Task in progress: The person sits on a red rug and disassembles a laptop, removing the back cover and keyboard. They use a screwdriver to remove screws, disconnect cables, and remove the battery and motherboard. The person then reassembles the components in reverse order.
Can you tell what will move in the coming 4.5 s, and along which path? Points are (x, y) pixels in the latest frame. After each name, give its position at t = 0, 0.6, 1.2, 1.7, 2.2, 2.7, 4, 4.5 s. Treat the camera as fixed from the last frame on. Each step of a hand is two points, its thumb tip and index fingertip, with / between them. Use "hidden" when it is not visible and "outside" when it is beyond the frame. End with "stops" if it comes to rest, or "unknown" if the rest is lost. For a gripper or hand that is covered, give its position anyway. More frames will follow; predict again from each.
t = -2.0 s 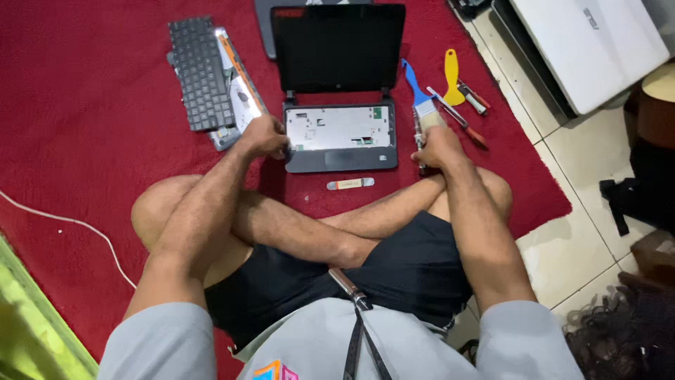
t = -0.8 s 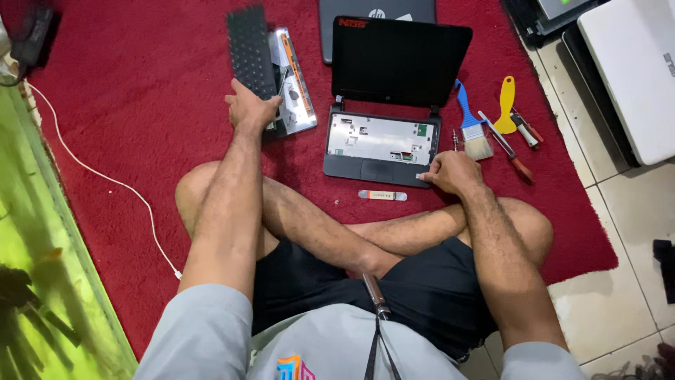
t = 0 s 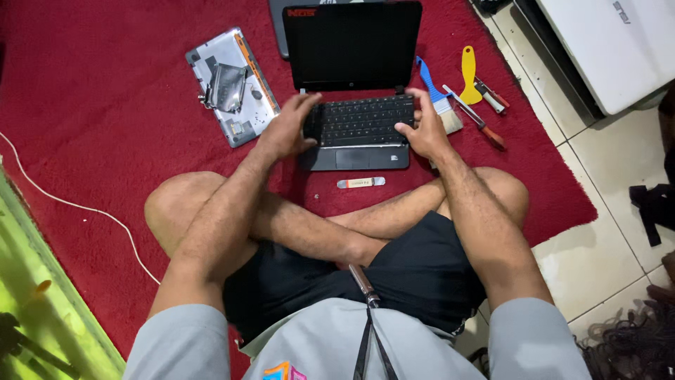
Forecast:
left hand: (312, 145)/(319, 94) (302, 124)/(304, 104) (301, 130)/(301, 111) (303, 131)/(305, 115) (320, 140)/(313, 118) (320, 138)/(315, 116) (310, 136)/(290, 124) (303, 134)/(301, 134)
right hand: (396, 127)/(407, 89) (391, 131)/(398, 98) (395, 135)/(395, 101) (394, 135)/(396, 106) (393, 138)/(397, 115) (320, 137)/(318, 118) (402, 140)/(411, 130) (402, 142)/(407, 132)

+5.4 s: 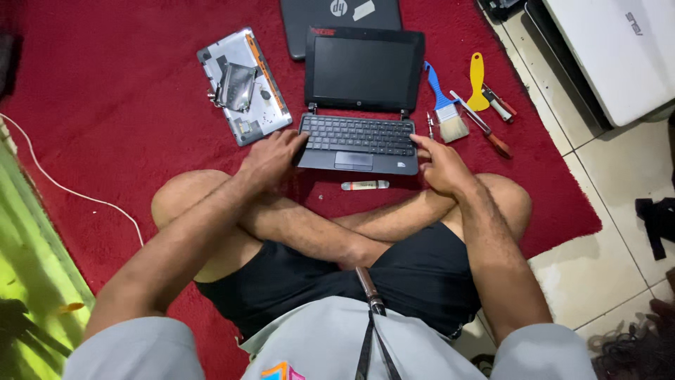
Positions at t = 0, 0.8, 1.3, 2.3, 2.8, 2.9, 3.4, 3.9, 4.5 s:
small black netbook laptop: (360, 111) (352, 114) (351, 99) (353, 124) stops
left hand: (287, 163)/(307, 135) (302, 119)/(288, 128) (300, 112)/(294, 109) (306, 147)/(295, 149) (303, 137)/(297, 132) (302, 135)/(297, 130) (239, 106)/(246, 101) (238, 124)/(236, 122) (241, 124)/(235, 118)
right hand: (423, 170)/(408, 135) (415, 131)/(422, 134) (407, 94)/(407, 90) (401, 131)/(411, 111) (398, 121)/(397, 115) (400, 122)/(398, 118) (408, 120)/(403, 109) stops

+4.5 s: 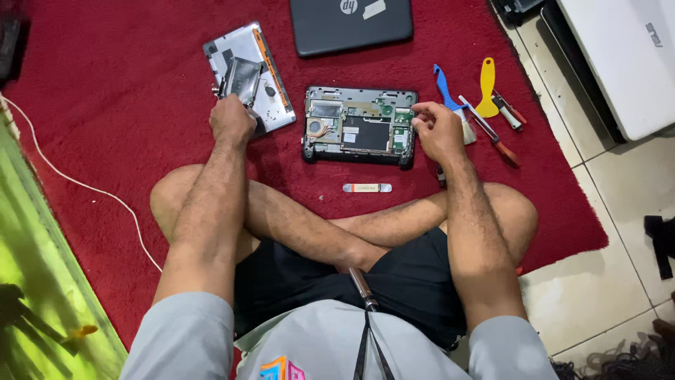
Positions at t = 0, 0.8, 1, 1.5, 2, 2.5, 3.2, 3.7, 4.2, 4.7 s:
black and silver precision screwdriver: (441, 173) (441, 173) (441, 173) (441, 173) (441, 173) (441, 173) (441, 173) (441, 173) (441, 173) (436, 123)
left hand: (244, 117)/(238, 111) (386, 116)/(390, 112) (397, 120)/(398, 120) (396, 120)/(401, 121) (394, 121)/(399, 123) (395, 121)/(400, 123) (395, 120)/(397, 117) (398, 115)/(398, 113) (397, 119)/(396, 115) (329, 101)/(334, 89)
right hand: (414, 121)/(411, 108) (406, 121)/(407, 110) (405, 125)/(405, 113) (407, 124)/(406, 113) (405, 125)/(404, 115) (405, 125)/(404, 114) (405, 123)/(405, 114) (405, 122)/(405, 112) (430, 120)/(430, 112) (434, 136)/(439, 123)

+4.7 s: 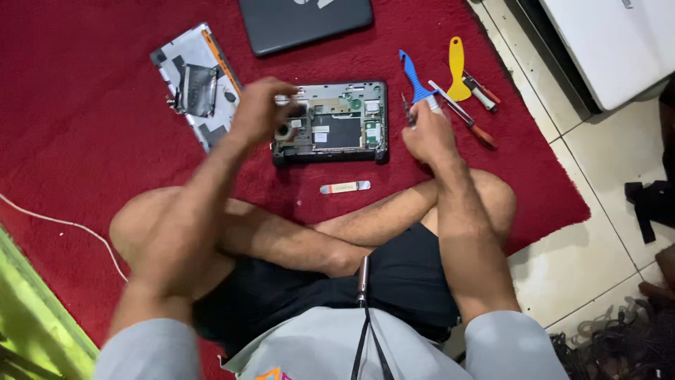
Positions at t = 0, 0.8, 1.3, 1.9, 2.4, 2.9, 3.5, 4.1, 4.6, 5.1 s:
black and silver precision screwdriver: (409, 116) (410, 94) (408, 95) (406, 99) (413, 95) (414, 95) (419, 96) (426, 92) (408, 101) (403, 102)
left hand: (295, 106)/(298, 92) (217, 129)/(222, 126) (230, 130)/(221, 130) (341, 107)/(337, 105) (347, 102)/(343, 98) (353, 113)/(354, 116) (368, 137)/(374, 117) (377, 121)/(376, 113) (371, 126)/(371, 125) (369, 126)/(370, 122)
right hand: (410, 129)/(413, 115) (411, 113)/(412, 85) (408, 107)/(412, 90) (403, 96)/(424, 87) (411, 89)/(431, 83) (408, 94)/(430, 82) (418, 96)/(436, 84) (425, 91)/(443, 81) (407, 100)/(421, 85) (400, 102)/(411, 88)

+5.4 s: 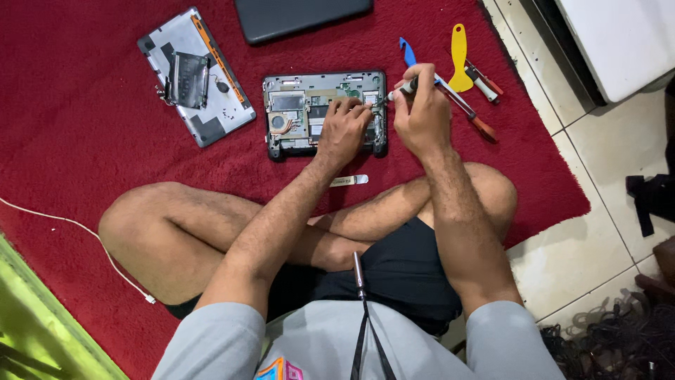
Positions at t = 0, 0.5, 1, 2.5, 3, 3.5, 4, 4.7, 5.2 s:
black and silver precision screwdriver: (402, 91) (383, 91) (379, 94) (408, 82) (420, 84) (432, 81) (410, 85) (415, 83) (416, 83)
left hand: (368, 115)/(370, 110) (368, 118)/(370, 110) (374, 116)/(370, 119) (212, 123)/(222, 118) (229, 123)/(222, 115) (223, 108)/(213, 105) (353, 104)/(347, 101) (349, 103)/(346, 102) (337, 94)/(350, 95)
right hand: (395, 93)/(407, 78) (384, 95)/(385, 87) (378, 94)/(388, 92) (407, 82)/(413, 72) (425, 81)/(427, 77) (425, 79)/(441, 70) (401, 84)/(430, 69) (409, 78)/(437, 66) (410, 79)/(435, 70)

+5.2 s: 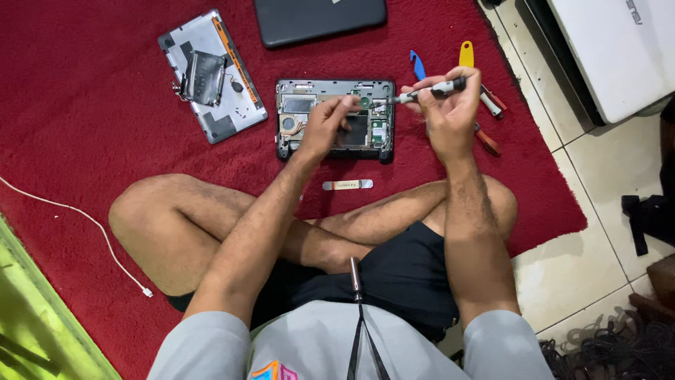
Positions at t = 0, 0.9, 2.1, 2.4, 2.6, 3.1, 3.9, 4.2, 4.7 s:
black and silver precision screwdriver: (426, 92) (401, 97) (392, 102) (388, 104) (382, 104) stops
left hand: (349, 99)/(360, 101) (387, 151)/(389, 121) (388, 151)/(389, 122) stops
right hand: (421, 88)/(445, 80) (395, 98)/(406, 89) (386, 103)/(393, 96) (380, 105)/(386, 99) (377, 106)/(383, 92) (390, 109)/(381, 101) (389, 110)/(379, 108) (387, 108)/(395, 102) (382, 109)/(387, 102)

